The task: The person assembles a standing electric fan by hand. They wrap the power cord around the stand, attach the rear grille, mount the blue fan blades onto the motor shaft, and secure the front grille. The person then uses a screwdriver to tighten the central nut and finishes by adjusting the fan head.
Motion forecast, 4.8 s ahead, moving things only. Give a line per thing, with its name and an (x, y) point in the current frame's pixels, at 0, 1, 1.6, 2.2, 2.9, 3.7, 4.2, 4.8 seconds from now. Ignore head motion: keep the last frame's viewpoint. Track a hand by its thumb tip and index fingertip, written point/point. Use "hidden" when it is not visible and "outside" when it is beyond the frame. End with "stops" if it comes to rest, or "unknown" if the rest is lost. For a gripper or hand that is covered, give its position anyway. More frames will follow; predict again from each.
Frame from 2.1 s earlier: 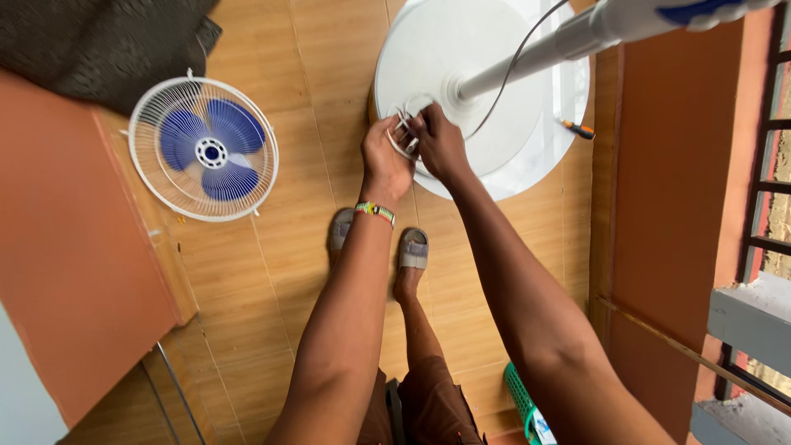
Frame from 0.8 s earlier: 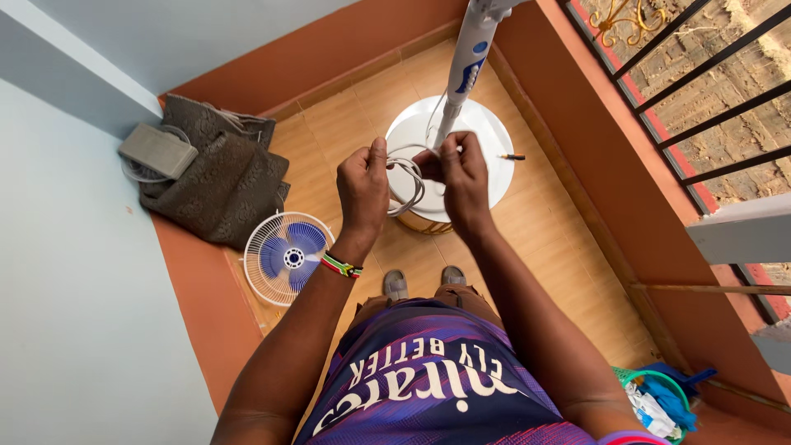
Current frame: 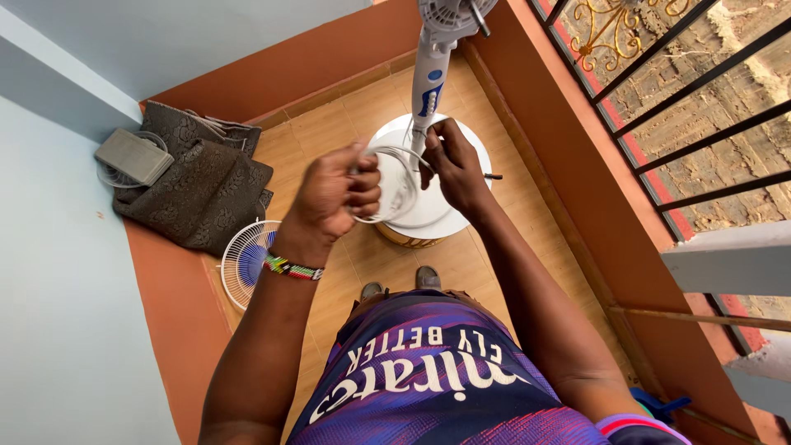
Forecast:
white power cord: (391, 183) (332, 141) (379, 156) (418, 192) (398, 184) (405, 193) (398, 199) (396, 194)
left hand: (358, 135)/(359, 165) (347, 132)/(338, 132) (389, 150)/(383, 155) (410, 169)/(415, 191) (382, 168)/(397, 185) (391, 177)/(411, 193) (358, 170)/(377, 194) (364, 166)/(377, 192)
right hand: (429, 133)/(426, 143) (409, 167)/(415, 165) (413, 170)/(420, 166) (418, 152)/(421, 159) (413, 182)/(420, 182) (418, 155)/(418, 164) (408, 186)/(396, 188) (420, 184)/(418, 192)

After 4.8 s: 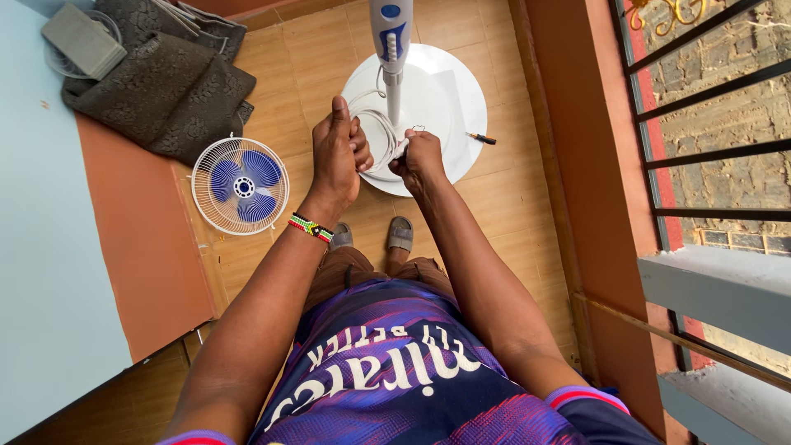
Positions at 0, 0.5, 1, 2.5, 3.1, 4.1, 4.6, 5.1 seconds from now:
white power cord: (377, 138) (362, 140) (352, 110) (393, 117) (401, 124) (418, 144) (427, 139) (397, 159)
left hand: (336, 99)/(349, 134) (342, 103)/(350, 134) (334, 107)/(354, 124) (390, 112)/(389, 105) (394, 100)/(395, 109) (426, 107)/(429, 136) (422, 153)/(417, 146) (414, 138)/(415, 158)
right hand: (411, 129)/(407, 138) (416, 107)/(418, 113) (378, 72)/(372, 87) (397, 98)/(400, 101) (413, 117)/(410, 100) (436, 128)/(442, 127) (441, 144)/(430, 152) (421, 151)/(420, 159)

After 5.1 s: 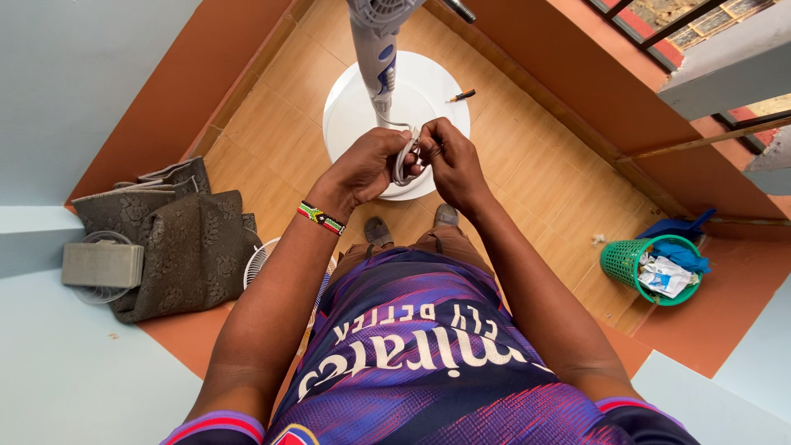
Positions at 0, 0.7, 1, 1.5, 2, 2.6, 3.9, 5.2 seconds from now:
white power cord: (407, 158) (423, 154) (431, 150) (430, 157) (399, 120) (415, 130) (405, 130) (412, 119)
left hand: (409, 132)/(420, 148) (417, 126)/(429, 137) (422, 119)/(433, 132) (424, 135)/(431, 142) (414, 138)/(407, 139) (409, 124)/(416, 140) (400, 132)/(399, 141) (407, 120)/(412, 129)
right hand: (421, 138)/(425, 145) (443, 131)/(428, 124) (447, 123)/(438, 117) (444, 131)/(437, 130) (422, 139)/(432, 141) (424, 123)/(421, 117) (435, 115)/(428, 92) (442, 110)/(425, 112)

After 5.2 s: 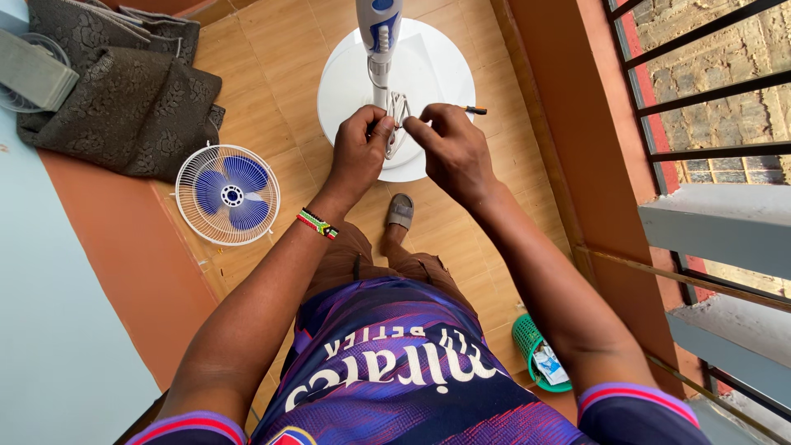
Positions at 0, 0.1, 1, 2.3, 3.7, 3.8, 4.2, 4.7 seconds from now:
white power cord: (395, 121) (395, 123) (384, 106) (384, 114) (369, 108) (373, 110) (378, 125) (387, 139)
left hand: (391, 119)/(393, 130) (394, 120)/(394, 133) (385, 119)/(382, 119) (381, 127)/(374, 130) (375, 141)/(378, 129) (373, 136)/(371, 129) (354, 93)/(376, 116) (365, 129)/(374, 138)
right hand: (426, 129)/(408, 123) (421, 126)/(401, 124) (413, 123)/(396, 150) (406, 130)/(400, 136) (384, 114)/(373, 130) (389, 108)/(376, 123) (401, 109)/(390, 130) (405, 110)/(398, 133)

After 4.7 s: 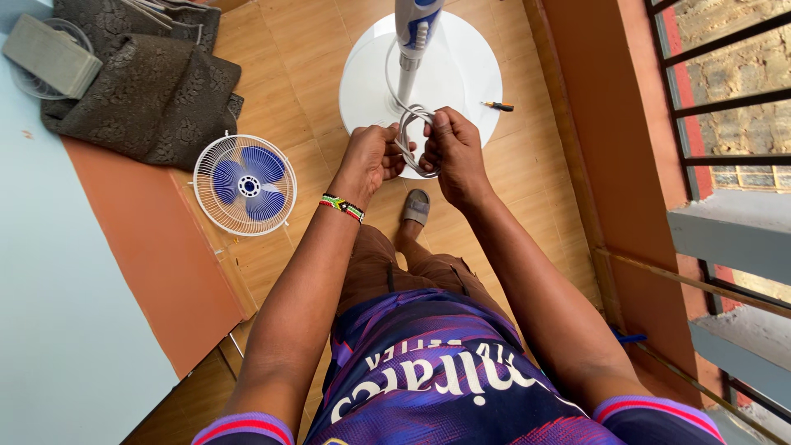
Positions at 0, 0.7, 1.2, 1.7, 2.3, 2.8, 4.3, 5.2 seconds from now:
white power cord: (418, 140) (428, 132) (431, 134) (406, 138) (406, 151) (392, 108) hidden (397, 69)
left hand: (393, 127)/(402, 137) (412, 133)/(425, 129) (424, 132)/(422, 132) (417, 117)/(408, 110) (387, 108)/(404, 132) (383, 80)/(383, 86) outside (230, 160)/(234, 154)
right hand: (440, 110)/(431, 135) (443, 110)/(433, 128) (450, 118)/(452, 112) (427, 137)/(432, 138) (418, 130)/(412, 139) (405, 115)/(405, 103) outside (300, 151)/(303, 152)

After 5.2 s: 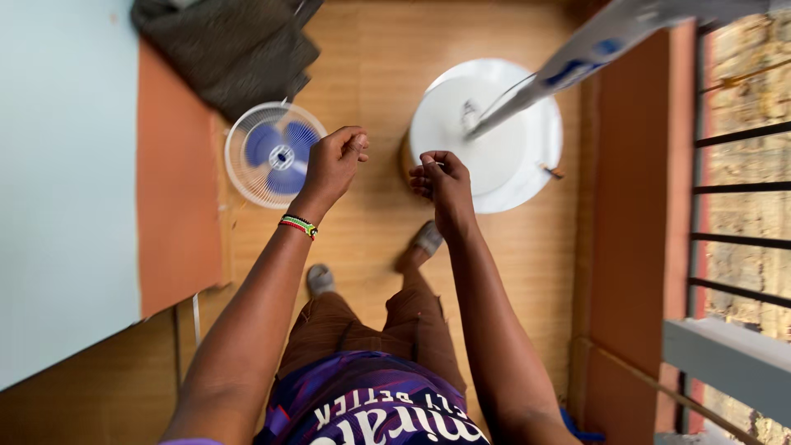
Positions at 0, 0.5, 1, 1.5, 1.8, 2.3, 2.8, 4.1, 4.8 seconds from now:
white rear fan grille: (278, 156) (278, 156) (292, 174) (301, 136) (320, 82) (448, 83) (664, 45) outside outside
left hand: (362, 139)/(364, 135) (286, 205)/(285, 202) (295, 222)/(298, 223) (239, 184)/(236, 175) (274, 172)/(253, 156) (345, 205)/(355, 189) (537, 201)/(547, 178) (586, 150)/(595, 125) (577, 120)/(579, 111)
right hand: (426, 156)/(424, 158) (319, 194)/(329, 190) (321, 196)/(324, 200) (339, 170)/(343, 169) (360, 160)/(368, 154) (448, 202)/(445, 194) (607, 239)/(631, 225) (659, 167)/(667, 155) (648, 152)/(646, 141)

